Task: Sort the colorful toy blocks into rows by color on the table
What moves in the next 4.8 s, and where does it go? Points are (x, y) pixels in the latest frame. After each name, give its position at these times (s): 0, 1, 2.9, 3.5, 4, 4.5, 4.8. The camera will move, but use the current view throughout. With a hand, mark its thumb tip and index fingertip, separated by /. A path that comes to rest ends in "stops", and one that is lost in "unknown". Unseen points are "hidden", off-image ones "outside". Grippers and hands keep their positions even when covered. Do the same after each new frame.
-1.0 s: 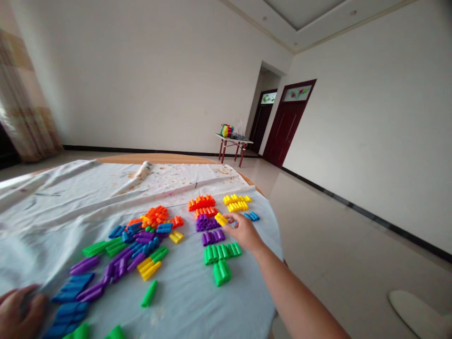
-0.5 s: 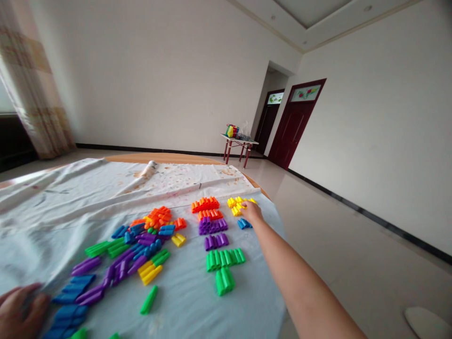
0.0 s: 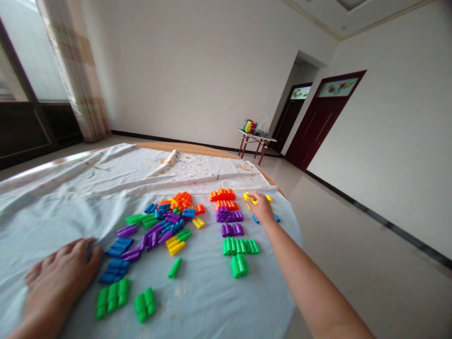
green double block: (145, 304) (163, 299) (253, 245) stops
green triple block: (113, 297) (113, 297) (113, 297) (111, 304) (182, 259) (171, 279) (171, 281)
right hand: (247, 202)/(245, 197) (142, 333)/(160, 287) (254, 244)/(251, 240) (98, 331)/(99, 303) (179, 272)/(174, 257) (155, 295)/(166, 269) (172, 293)/(162, 279)

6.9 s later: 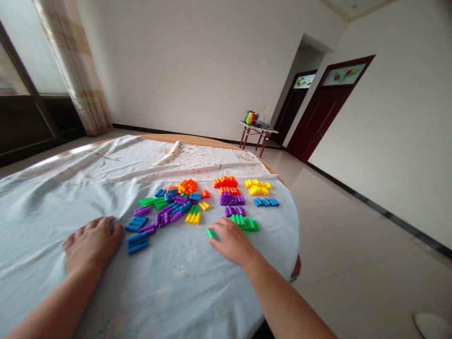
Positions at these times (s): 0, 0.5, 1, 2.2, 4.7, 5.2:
green single block: (210, 234) (198, 235) (197, 243) stops
yellow double block: (193, 218) (193, 218) hidden (191, 224) (263, 186) (262, 187)
green double block: (195, 209) (195, 209) (190, 212) (176, 228) stops
left hand: (121, 222)/(114, 220) (119, 223)/(114, 220) (119, 223)/(114, 220) (177, 232)/(181, 226) unknown
right hand: (211, 239)/(208, 229) (198, 237)/(190, 230) (186, 216)/(193, 210) (189, 230)/(187, 215) (261, 187)/(263, 184) (264, 189)/(262, 185)

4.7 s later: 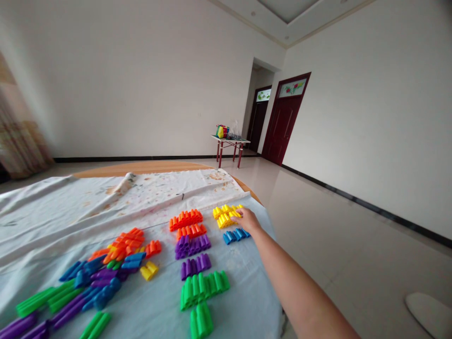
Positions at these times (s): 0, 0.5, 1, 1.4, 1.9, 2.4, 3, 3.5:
orange block: hidden hidden hidden hidden hidden (117, 305) (101, 325) (114, 331)
orange triple block: hidden hidden hidden hidden hidden (107, 312) (83, 333) outside
right hand: (232, 218)/(235, 212) (237, 218)/(233, 213) (210, 228)/(207, 222) (120, 267)/(123, 253) (89, 281)/(109, 255) (123, 289)/(108, 288) outside/(82, 323) (108, 338)/(95, 332)

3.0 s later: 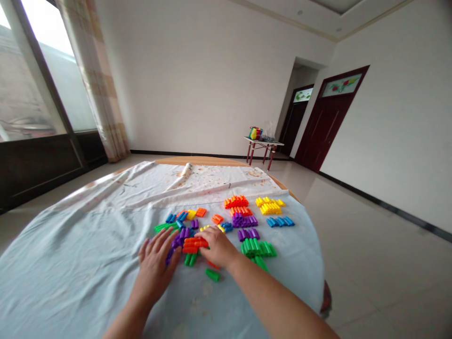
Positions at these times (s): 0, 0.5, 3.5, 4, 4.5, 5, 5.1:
orange block: (201, 243) (211, 246) (248, 204) (229, 197) (227, 200) stops
orange triple block: (190, 246) (177, 246) (181, 265) stops
right hand: (199, 249)/(192, 239) (208, 249)/(203, 243) (254, 206)/(255, 208) (230, 196)/(234, 195) (227, 200)/(230, 196) (226, 200)/(229, 197) unknown

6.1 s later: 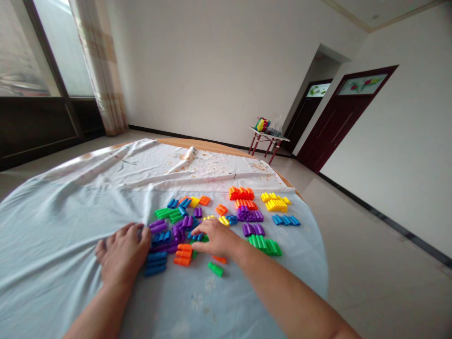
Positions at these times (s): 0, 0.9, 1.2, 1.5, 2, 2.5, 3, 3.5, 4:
orange triple block: (184, 254) (182, 265) (179, 268) (181, 273) (244, 200) (243, 198) (243, 200) (245, 199) hidden
right hand: (194, 247)/(192, 236) (186, 272)/(186, 257) (185, 273)/(185, 260) (187, 278)/(186, 266) (245, 208)/(241, 196) (247, 204)/(244, 196) (248, 202)/(245, 200) (248, 214)/(243, 211) (244, 209)/(235, 208)

